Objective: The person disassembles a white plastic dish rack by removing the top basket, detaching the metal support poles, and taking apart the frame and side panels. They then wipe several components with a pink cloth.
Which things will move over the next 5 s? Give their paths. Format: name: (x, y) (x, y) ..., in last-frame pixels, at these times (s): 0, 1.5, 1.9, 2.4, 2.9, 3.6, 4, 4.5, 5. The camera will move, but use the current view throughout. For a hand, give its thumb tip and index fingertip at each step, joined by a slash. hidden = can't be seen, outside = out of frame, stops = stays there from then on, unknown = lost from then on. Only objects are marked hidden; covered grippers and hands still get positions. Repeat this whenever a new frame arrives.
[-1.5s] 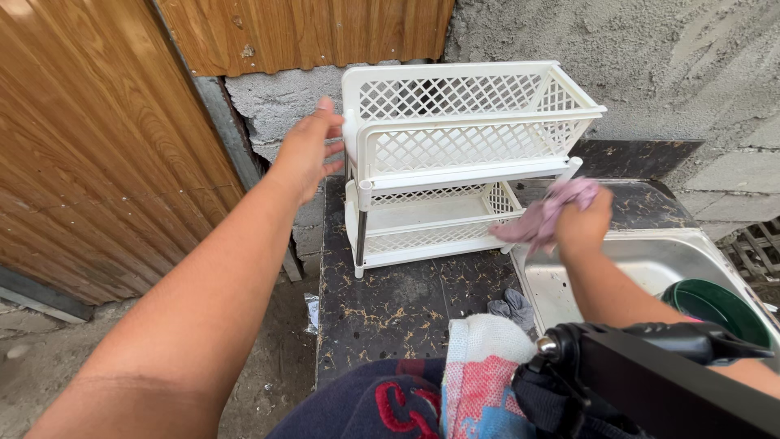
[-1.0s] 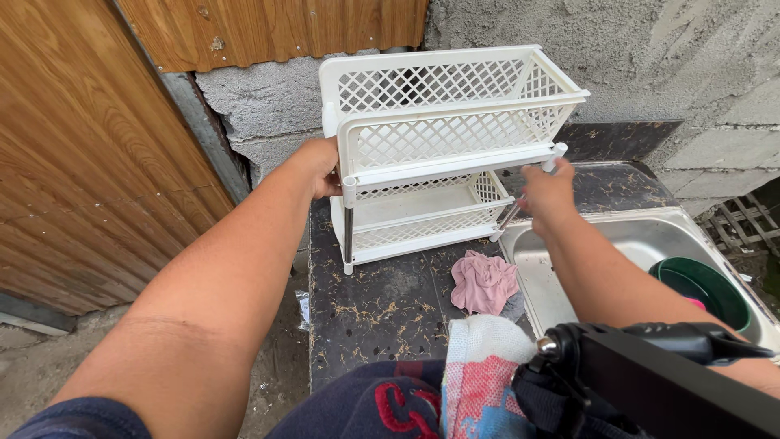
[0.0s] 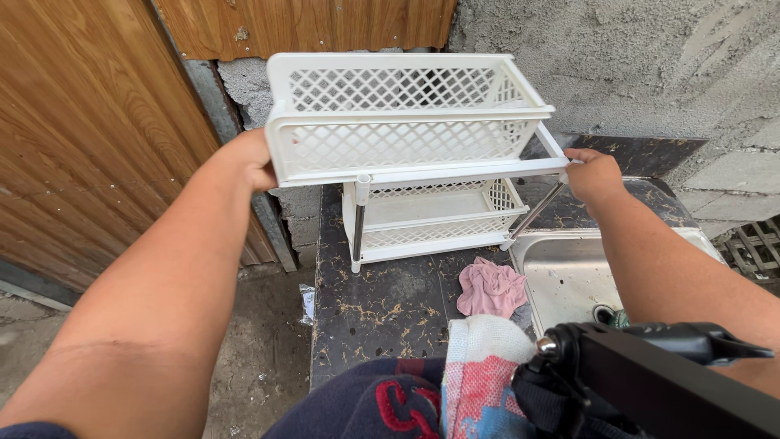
white lattice plastic basket: (405, 118) (325, 123) (335, 110) (322, 111) (247, 114) (382, 63) (470, 93) (506, 124) (494, 134)
small white lattice end panel: (517, 95) (446, 97) (452, 85) (441, 88) (383, 89) (489, 17) (532, 31) (522, 58) (484, 53)
left hand: (305, 129)/(317, 135) (220, 141)/(233, 142) (232, 122)/(248, 127) (220, 127)/(234, 134) (126, 135)/(142, 126) (285, 90)/(305, 96) (436, 146)/(404, 157) (480, 195)/(455, 190) (447, 184)/(437, 156)
right hand: (568, 167)/(564, 152) (483, 154)/(476, 157) (486, 145)/(480, 147) (479, 147)/(464, 150) (480, 148)/(471, 148) (443, 173)/(431, 189) (472, 169)/(466, 165) (523, 181)/(521, 169) (521, 198)/(512, 194)

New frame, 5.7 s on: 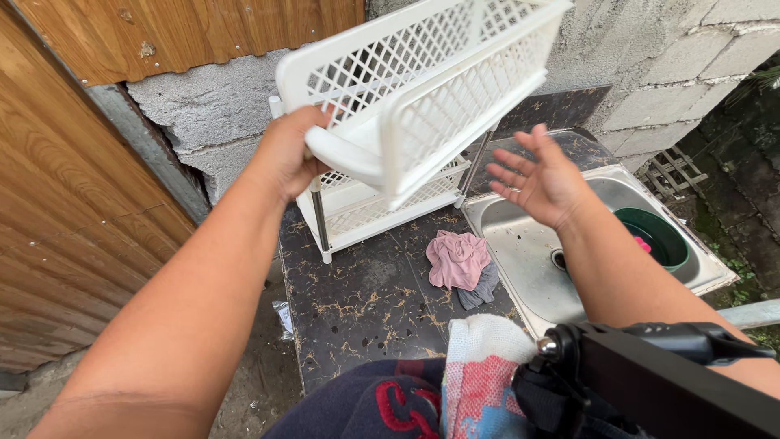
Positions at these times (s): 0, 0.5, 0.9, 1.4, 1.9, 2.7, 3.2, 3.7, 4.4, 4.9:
white lattice plastic basket: (420, 98) (410, 91) (383, 91) (360, 102) (351, 96) (339, 93) (340, 93) (339, 93) (341, 97) (341, 90)
small white lattice end panel: (483, 75) (559, 116) (530, 114) (450, 133) (398, 144) (377, 124) (381, 114) (389, 92) (393, 83) (386, 78)
left hand: (324, 116)/(334, 113) (229, 47)/(294, 43) (229, 109)/(296, 70) (356, 106)/(369, 126) (314, 67)/(350, 98) (317, 83)/(323, 109) (308, 74)/(336, 109) (321, 81)/(334, 117) (320, 78)/(340, 113) (310, 69)/(328, 108)
right hand: (542, 122)/(513, 131) (558, 130)/(523, 133) (514, 145)/(491, 140) (422, 166)/(419, 154) (468, 124)/(478, 105) (375, 100)/(367, 96) (407, 101)/(400, 78) (417, 56)/(414, 59) (418, 71)/(409, 54) (417, 60)/(412, 50)

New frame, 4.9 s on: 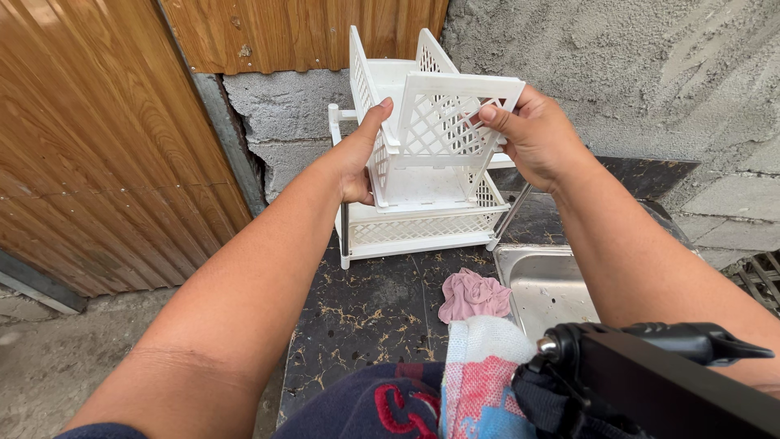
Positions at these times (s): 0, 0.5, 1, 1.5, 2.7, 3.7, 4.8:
small white lattice end panel: (453, 119) (430, 110) (421, 102) (432, 92) (497, 232) (374, 302) (428, 284)
pink cloth: (474, 296) (474, 296) (474, 296) (474, 296) (474, 296) (474, 296) (494, 288)
left hand: (390, 100)/(396, 135) (385, 121)/(377, 122) (377, 107)/(369, 122) (383, 107)/(377, 109) (347, 255)/(349, 253) (348, 313)/(349, 303) (394, 294)/(397, 289)
right hand: (485, 109)/(483, 100) (461, 102)/(456, 101) (469, 102)/(460, 115) (473, 110)/(468, 118) (511, 264)/(509, 260) (480, 350)/(478, 316) (498, 311)/(504, 309)

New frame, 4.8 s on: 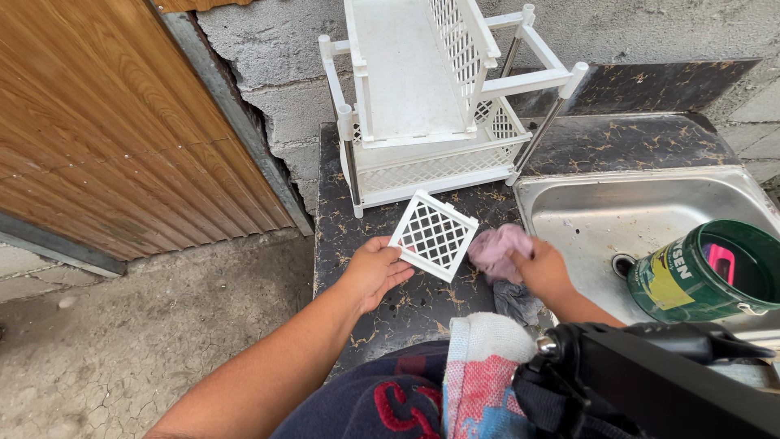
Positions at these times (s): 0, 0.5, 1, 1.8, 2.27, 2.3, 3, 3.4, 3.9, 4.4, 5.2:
small white lattice end panel: (434, 235) (448, 232) (432, 209) (453, 233) (447, 233) (447, 233) (421, 233) (383, 233) (343, 247) (330, 256) hidden
pink cloth: (500, 251) (426, 206) (490, 229) (478, 229) (459, 208) (455, 209) (464, 249) (472, 250) (365, 313) (370, 288) (373, 208)
left hand: (398, 248)/(402, 242) (425, 226)/(435, 220) (409, 212)/(413, 201) (418, 231)/(426, 219) (436, 210)/(444, 201) (437, 207)/(443, 200) (401, 206)/(409, 198) (347, 226)/(356, 220) (306, 251)/(311, 242) (288, 231)/(349, 253) (381, 173)/(408, 191)
right hand: (510, 256)/(518, 253) (444, 233)/(427, 210) (491, 194)/(507, 186) (478, 196)/(472, 180) (459, 178)/(455, 160) (456, 176)/(451, 165) (479, 211)/(478, 206) (492, 210)/(496, 207) (393, 337)/(359, 326) (390, 299)/(370, 285) (394, 237)/(384, 207)

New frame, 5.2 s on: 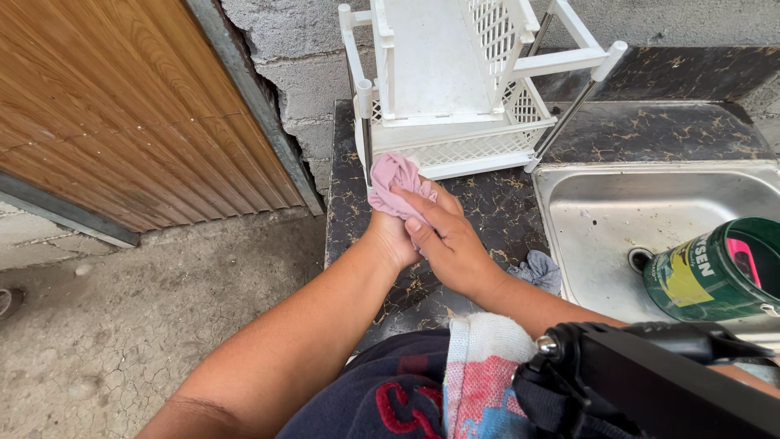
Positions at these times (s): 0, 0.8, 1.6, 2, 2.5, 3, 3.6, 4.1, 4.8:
small white lattice end panel: hidden (391, 192) (423, 198) (436, 211) (436, 233) (417, 190) (389, 190) (393, 209) (439, 228)
pink cloth: (400, 189) (469, 243) (458, 187) (480, 213) (477, 219) (468, 245) (447, 246) (447, 201) (469, 253)
left hand: (403, 155)/(430, 175) (349, 150)/(423, 167) (398, 140)/(468, 164) (413, 143)/(480, 183) (445, 145)/(493, 199) (395, 120)/(458, 159) (350, 139)/(412, 160) (338, 155)/(395, 186) (420, 228)/(431, 236)
right hand: (414, 221)/(405, 190) (479, 187)/(483, 189) (436, 201)/(425, 166) (490, 141)/(478, 136) (460, 157)/(455, 150) (476, 163)/(469, 162) (431, 182)/(423, 179) (484, 129)/(470, 121) (488, 184)/(491, 176)

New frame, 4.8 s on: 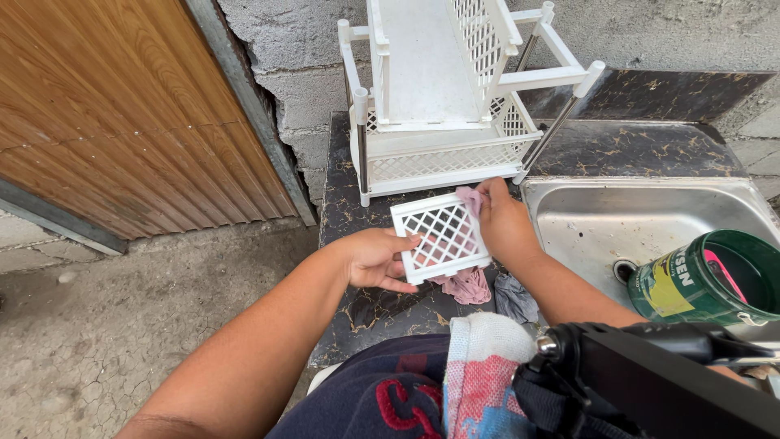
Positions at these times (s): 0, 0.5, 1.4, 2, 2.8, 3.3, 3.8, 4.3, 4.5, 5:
white lattice plastic basket: (433, 54) (433, 54) (433, 54) (419, 51) (419, 58) (417, 54) (423, 53) (414, 43) (417, 34) (467, 27)
small white lattice end panel: (440, 237) (376, 262) (374, 273) stops
pink cloth: (467, 262) (515, 252) (493, 282) stops
left hand: (418, 237)/(428, 245) (363, 276)/(363, 271) (366, 171)/(365, 156) (425, 124)/(437, 127) (448, 145)/(456, 148) (446, 143)/(455, 144) (452, 144)/(456, 131) (434, 136)/(445, 135) (444, 120)/(462, 118) (489, 96)/(475, 164)
right hand: (484, 195)/(487, 188) (597, 174)/(598, 172) (527, 200)/(527, 198) (477, 124)/(477, 117) (464, 136)/(475, 115) (465, 132)/(463, 132) (468, 128)/(462, 127) (438, 140)/(445, 127) (447, 123)/(454, 102) (497, 97)/(520, 85)

